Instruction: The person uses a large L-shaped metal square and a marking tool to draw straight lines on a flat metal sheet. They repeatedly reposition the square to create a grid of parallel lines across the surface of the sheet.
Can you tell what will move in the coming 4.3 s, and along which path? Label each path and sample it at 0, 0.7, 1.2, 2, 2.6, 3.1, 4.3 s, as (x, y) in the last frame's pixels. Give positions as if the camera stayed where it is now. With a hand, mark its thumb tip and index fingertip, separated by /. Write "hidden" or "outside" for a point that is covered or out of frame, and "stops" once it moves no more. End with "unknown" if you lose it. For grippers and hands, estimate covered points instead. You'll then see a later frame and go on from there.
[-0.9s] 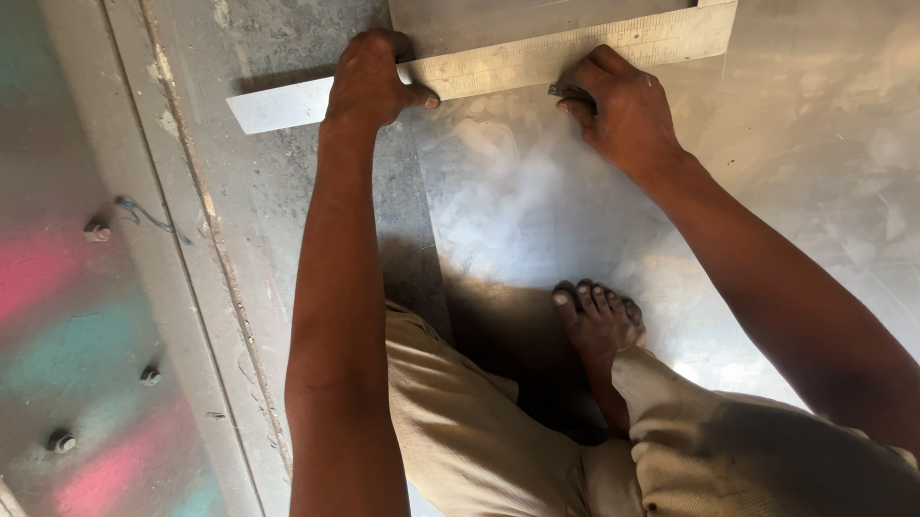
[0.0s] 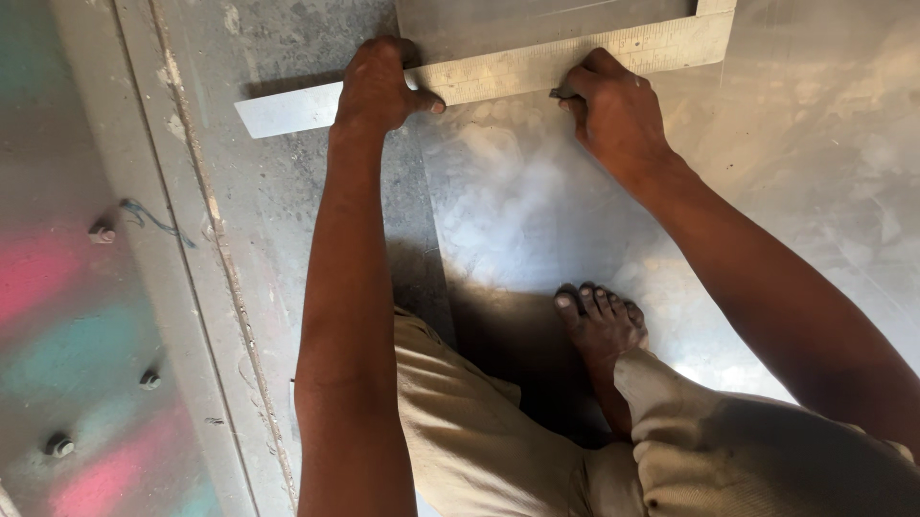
large L-shaped metal square: (526, 68) (526, 72) (525, 69) (527, 70) (524, 70) (522, 64) (369, 171)
small dark marking tool: (561, 93) (542, 188) (552, 166) (553, 102) (550, 96) (560, 216) (572, 207)
left hand: (436, 114)/(415, 65) (437, 113)/(418, 62) (437, 111)/(417, 60) (437, 113)/(418, 65) (436, 113)/(418, 66) (434, 112)/(414, 61) (325, 192)/(298, 174)
right hand: (571, 98)/(569, 95) (549, 204)/(539, 195) (557, 179)/(552, 168) (558, 114)/(559, 102) (561, 107)/(555, 99) (558, 221)/(559, 214) (575, 214)/(579, 207)

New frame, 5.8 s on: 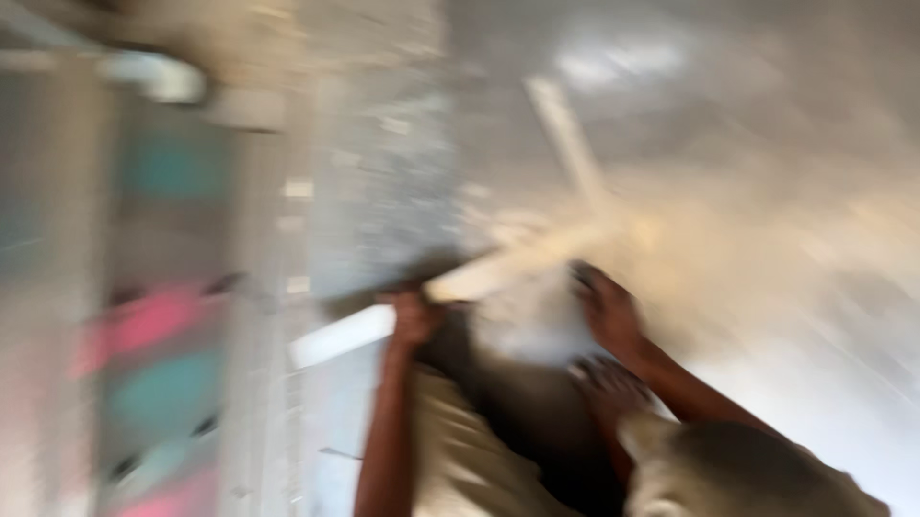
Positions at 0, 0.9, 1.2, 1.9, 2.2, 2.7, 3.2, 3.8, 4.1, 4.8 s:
large L-shaped metal square: (489, 273) (578, 266) (577, 267) (575, 267) (574, 271) (577, 267) (575, 268) (542, 274) stops
small dark marking tool: hidden (777, 317) (750, 294) (698, 275) (699, 276) (701, 277) (702, 293) (702, 311) (699, 315) (689, 311)
left hand: (452, 301)/(431, 276) (533, 284)/(521, 256) (532, 284)/(519, 260) (531, 286)/(519, 263) (531, 285)/(520, 259) (532, 284)/(521, 256) (531, 285)/(519, 255) (497, 294)/(484, 265) stops
right hand: (584, 284)/(576, 261) (775, 321)/(780, 308) (749, 299)/(752, 287) (699, 283)/(703, 276) (701, 310)/(701, 306) (702, 286)/(701, 279) (701, 292)/(698, 289) (701, 326)/(703, 316) (701, 326)/(702, 318) (691, 322)/(694, 312)

